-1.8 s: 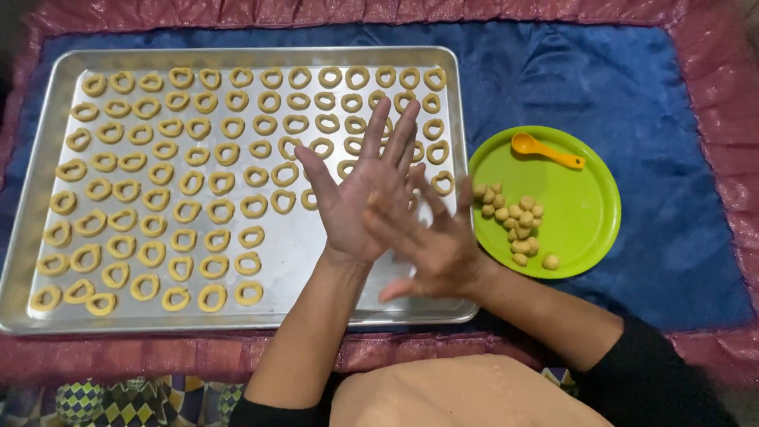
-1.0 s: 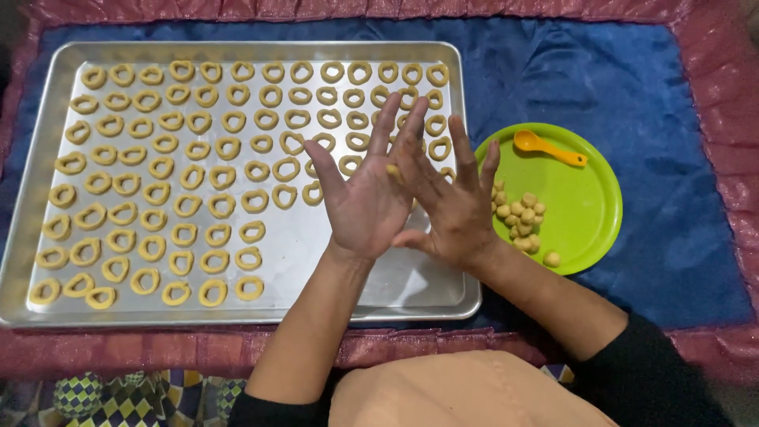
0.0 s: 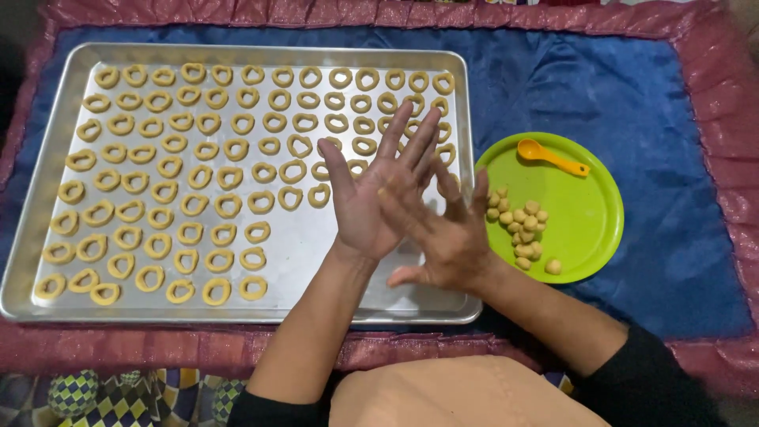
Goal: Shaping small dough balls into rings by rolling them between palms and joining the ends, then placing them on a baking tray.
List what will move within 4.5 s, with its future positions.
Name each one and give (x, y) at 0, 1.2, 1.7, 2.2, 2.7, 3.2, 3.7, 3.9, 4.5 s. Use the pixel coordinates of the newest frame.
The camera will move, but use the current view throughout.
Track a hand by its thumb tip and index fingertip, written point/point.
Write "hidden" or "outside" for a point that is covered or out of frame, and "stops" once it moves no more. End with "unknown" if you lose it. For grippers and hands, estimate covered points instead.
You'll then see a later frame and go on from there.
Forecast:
yellow dough piece: hidden hidden (391, 182) (383, 196) (392, 195) (412, 202) (431, 180) (419, 174) (433, 175)
left hand: (318, 149)/(408, 104) (325, 144)/(418, 110) (323, 141)/(420, 112) (328, 144)/(422, 112) (326, 143)/(424, 115) (359, 150)/(445, 121) (436, 162)/(443, 164) (420, 155)/(427, 152) (419, 160)/(411, 153)
right hand: (381, 278)/(380, 194) (389, 298)/(372, 214) (399, 262)/(393, 170) (390, 287)/(379, 200) (396, 267)/(398, 173) (406, 234)/(405, 184) (464, 166)/(439, 144) (426, 192)/(430, 158) (458, 169)/(454, 156)

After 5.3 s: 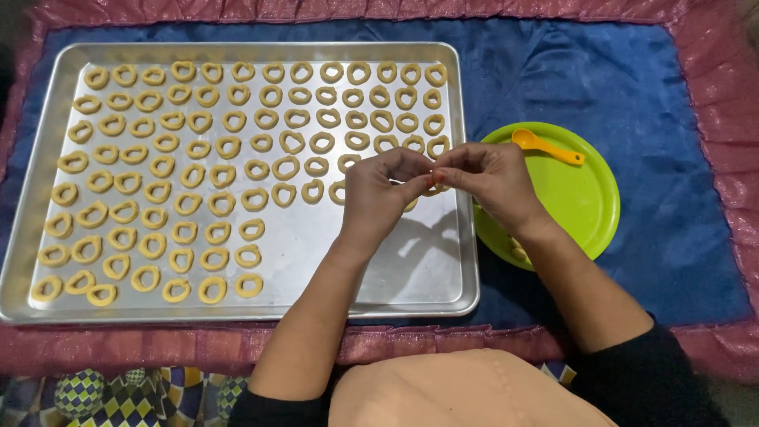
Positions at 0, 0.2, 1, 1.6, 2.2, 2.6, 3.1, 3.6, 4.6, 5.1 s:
yellow dough piece: (434, 186) (434, 190) (438, 204) stops
yellow dough piece: hidden hidden hidden hidden hidden (510, 171) (514, 174) (516, 165) (386, 192) (378, 218)
left hand: (434, 181)/(435, 167) (436, 190)/(435, 167) (425, 191)/(425, 165) (427, 185)/(425, 164) (429, 181)/(426, 165) (432, 181)/(431, 167) (435, 179)/(433, 167) (438, 174)/(434, 164) (317, 142)/(401, 100) (307, 156)/(393, 101)
right hand: (428, 175)/(431, 164) (433, 183)/(434, 172) (450, 197)/(447, 190) (456, 187)/(451, 179) (477, 197)/(477, 186) (506, 178)/(508, 164) (513, 175)/(522, 172) (517, 174)/(519, 164) (407, 273)/(388, 207) (380, 313)/(367, 233)

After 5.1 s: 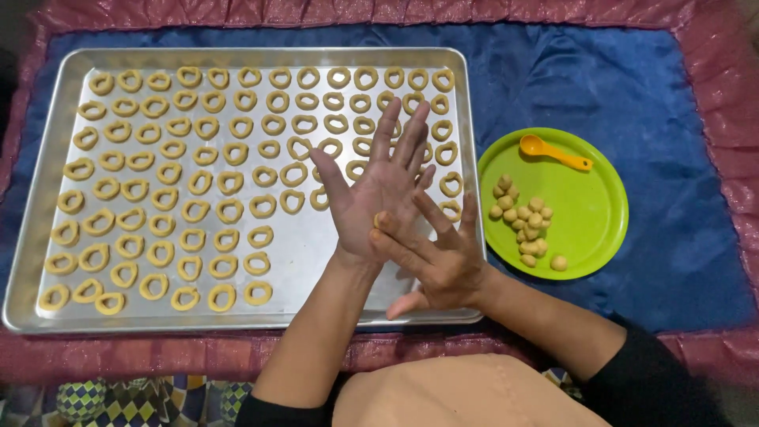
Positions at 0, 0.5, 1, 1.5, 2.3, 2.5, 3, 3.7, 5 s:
yellow dough piece: (381, 219) (394, 198) (379, 195) (365, 216) (378, 196) (380, 192) (389, 190) (397, 198) (384, 197)
left hand: (309, 157)/(395, 101) (321, 164)/(406, 107) (313, 163)/(389, 103) (301, 163)/(379, 108) (312, 160)/(403, 111) (308, 156)/(401, 109) (310, 157)/(404, 112) (318, 153)/(419, 111) (314, 158)/(407, 108)
right hand: (383, 315)/(369, 234) (389, 269)/(394, 178) (376, 279)/(378, 190) (375, 311)/(362, 229) (383, 273)/(381, 184) (378, 268)/(377, 178) (388, 268)/(387, 173) (395, 270)/(387, 173) (384, 275)/(383, 186)

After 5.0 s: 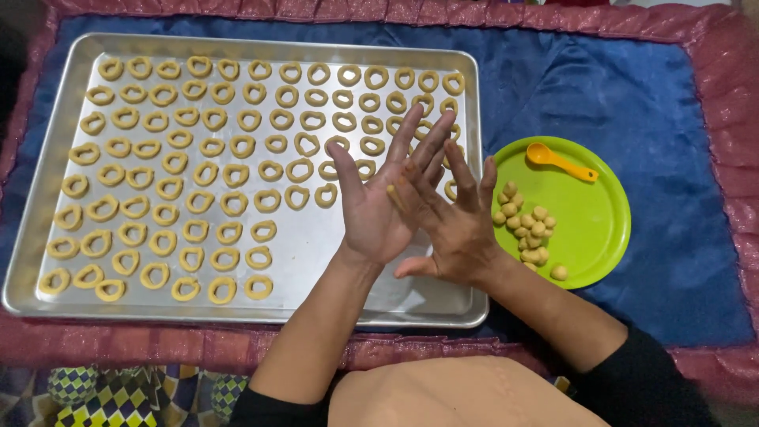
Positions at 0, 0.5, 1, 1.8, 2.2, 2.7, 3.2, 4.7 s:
yellow dough piece: (393, 193) (407, 178) (421, 164) (441, 174) (417, 174) (288, 224) (279, 230) (297, 215)
left hand: (325, 151)/(420, 106) (359, 149)/(440, 115) (415, 148)/(423, 142) (429, 163)/(430, 152) (415, 158)/(417, 148) (288, 214)/(283, 196) (275, 220)/(273, 204) (480, 184)/(476, 165)
right hand: (388, 272)/(392, 183) (404, 204)/(402, 199) (440, 180)/(437, 150) (450, 157)/(451, 143) (426, 156)/(429, 145) (304, 205)/(306, 200) (295, 215)/(296, 209) (508, 187)/(507, 177)

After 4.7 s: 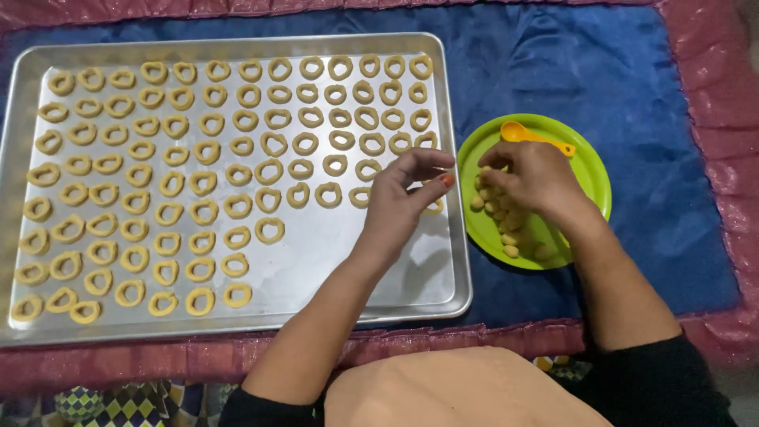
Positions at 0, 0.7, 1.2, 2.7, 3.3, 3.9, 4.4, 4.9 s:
yellow dough piece: (486, 173) (384, 177) hidden (376, 190) (382, 191) (367, 203) (354, 213) (378, 195)
left hand: (456, 182)/(450, 162) (302, 152)/(382, 95) (284, 164)/(368, 94) (286, 158)/(381, 100) (289, 152)/(388, 101) (293, 155)/(383, 101) (291, 154)/(384, 105) (295, 153)/(389, 104)
right hand: (488, 179)/(486, 169) (384, 248)/(382, 151) (370, 275)/(363, 187) (373, 256)/(372, 163) (383, 244)/(384, 144) (366, 272)/(357, 191) (366, 300)/(350, 219) (370, 260)/(366, 170)

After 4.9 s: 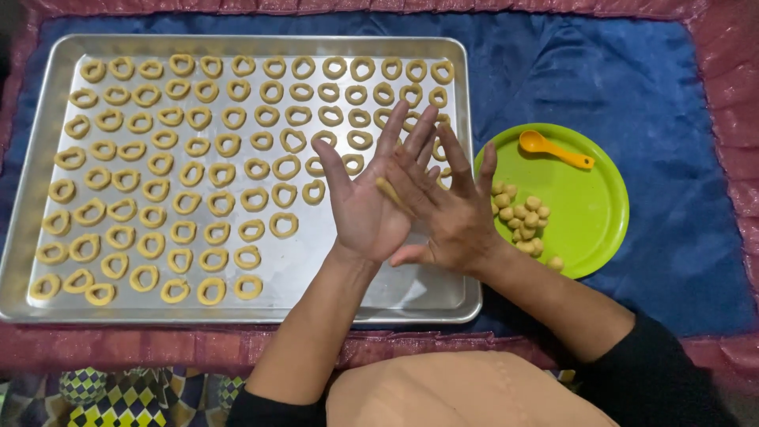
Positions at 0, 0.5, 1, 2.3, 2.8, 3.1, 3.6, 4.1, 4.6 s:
yellow dough piece: (393, 195) (372, 201) (378, 192) (406, 163) (417, 163) (429, 175) (425, 177) (310, 227) (273, 257)
left hand: (313, 148)/(408, 105) (315, 150)/(408, 104) (308, 149)/(405, 102) (399, 142)/(410, 142) (387, 138)/(387, 129) (420, 158)/(415, 154) (433, 169)/(430, 163) (301, 235)/(298, 207) (260, 258)/(255, 238)
right hand: (381, 258)/(381, 169) (381, 292)/(369, 202) (378, 278)/(375, 180) (452, 157)/(434, 137) (447, 165)/(447, 155) (448, 156)/(447, 146) (426, 176)/(430, 159) (318, 220)/(316, 210) (277, 246)/(281, 240)

